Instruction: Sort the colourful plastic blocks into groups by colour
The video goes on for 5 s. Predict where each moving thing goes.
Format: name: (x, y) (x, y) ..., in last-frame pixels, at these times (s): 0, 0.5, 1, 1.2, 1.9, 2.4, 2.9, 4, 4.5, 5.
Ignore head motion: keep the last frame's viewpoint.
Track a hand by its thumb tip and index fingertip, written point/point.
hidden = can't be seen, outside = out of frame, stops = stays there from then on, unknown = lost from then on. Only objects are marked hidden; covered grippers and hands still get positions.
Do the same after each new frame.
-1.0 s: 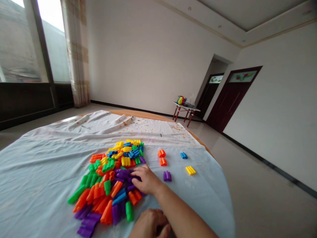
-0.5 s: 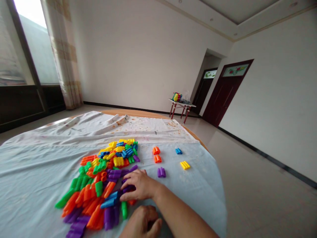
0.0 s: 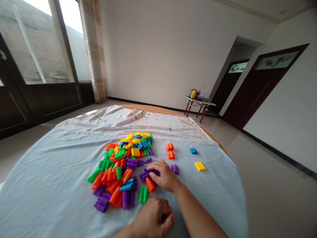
purple two-tube block: (152, 174) (154, 179) (154, 179) (155, 178) (156, 176) (177, 185) (177, 186) (176, 179) stops
purple three-tube block: (145, 177) (146, 169) (149, 174) (150, 173) (159, 178) (159, 178) (159, 178) (159, 178) (159, 178) (155, 181)
left hand: (171, 219)/(163, 223) (172, 218)/(164, 223) (171, 220)/(164, 225) (171, 219)/(164, 224) (172, 229)/(168, 235) (171, 203)/(169, 210) (160, 183)/(166, 177) (168, 213)/(166, 222) (168, 221)/(165, 229) (166, 224)/(163, 229)
right hand: (150, 172)/(146, 169) (152, 169)/(147, 167) (153, 164)/(149, 162) (146, 176)/(149, 166) (152, 181)/(151, 170) (180, 194)/(173, 176) (182, 196)/(175, 180) (180, 187)/(175, 175) (169, 183)/(161, 175) (156, 184)/(150, 175)

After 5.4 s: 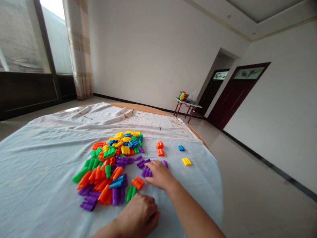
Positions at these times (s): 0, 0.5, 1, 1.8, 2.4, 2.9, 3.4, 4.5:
purple three-tube block: (147, 173) (175, 160) (175, 166) stops
purple two-tube block: (147, 162) (147, 162) (147, 162) (145, 164) (144, 165) (144, 167) hidden (176, 176)
purple two-tube block: (141, 163) (141, 163) (141, 163) (140, 164) (139, 168) (136, 172) (132, 170) (140, 175)
left hand: (155, 215)/(152, 222) (156, 211)/(151, 221) (156, 211)/(151, 221) (153, 217)/(153, 221) (154, 211)/(152, 217) (139, 173)/(137, 165) (137, 170)/(134, 163) (144, 176)/(141, 167)
right hand: (145, 180)/(143, 166) (175, 165)/(170, 156) (178, 169)/(172, 163) (145, 169)/(140, 162) (145, 169)/(140, 159) (144, 172)/(141, 160) (178, 171)/(175, 160) (153, 195)/(154, 169)

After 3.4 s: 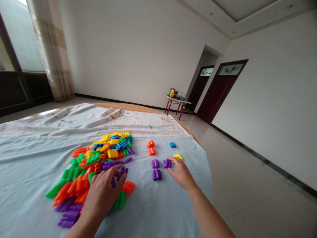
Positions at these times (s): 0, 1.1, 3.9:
purple two-tube block: (121, 174) (131, 178) (173, 173)
left hand: (125, 174)/(122, 167) (134, 179)/(130, 170) (150, 229)/(149, 236)
right hand: (170, 169)/(166, 158) (143, 198)/(143, 170) (179, 158)/(179, 154)

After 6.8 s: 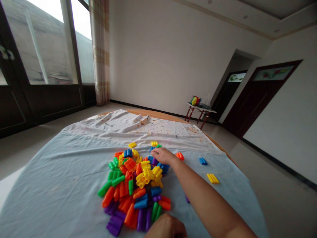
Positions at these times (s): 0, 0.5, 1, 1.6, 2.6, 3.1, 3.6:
yellow two-tube block: hidden hidden hidden hidden (224, 187) (223, 176) (227, 177)
yellow tube block: hidden hidden (138, 180) (151, 179) (156, 174) stops
right hand: (151, 154)/(148, 156) (146, 179)/(142, 172) (145, 192)/(140, 179) (149, 190)/(149, 169) (223, 191)/(224, 182) (223, 177)/(222, 174) (220, 173)/(220, 168)

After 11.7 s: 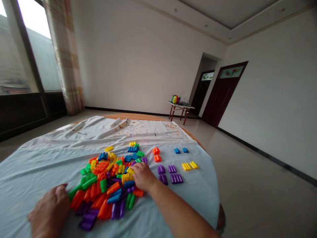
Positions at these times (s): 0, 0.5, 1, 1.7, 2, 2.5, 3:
yellow two-tube block: (140, 173) (140, 173) (139, 188) (142, 185) (143, 197) (150, 210) hidden
yellow tube block: (131, 171) (140, 169) (136, 174) (133, 178) (140, 180) (140, 182) (150, 186)
right hand: (134, 175)/(130, 169) (144, 170)/(140, 166) (142, 174)/(138, 170) (144, 184)/(140, 176) (145, 184)/(139, 178) (147, 181)/(139, 180) (153, 183)/(148, 179)

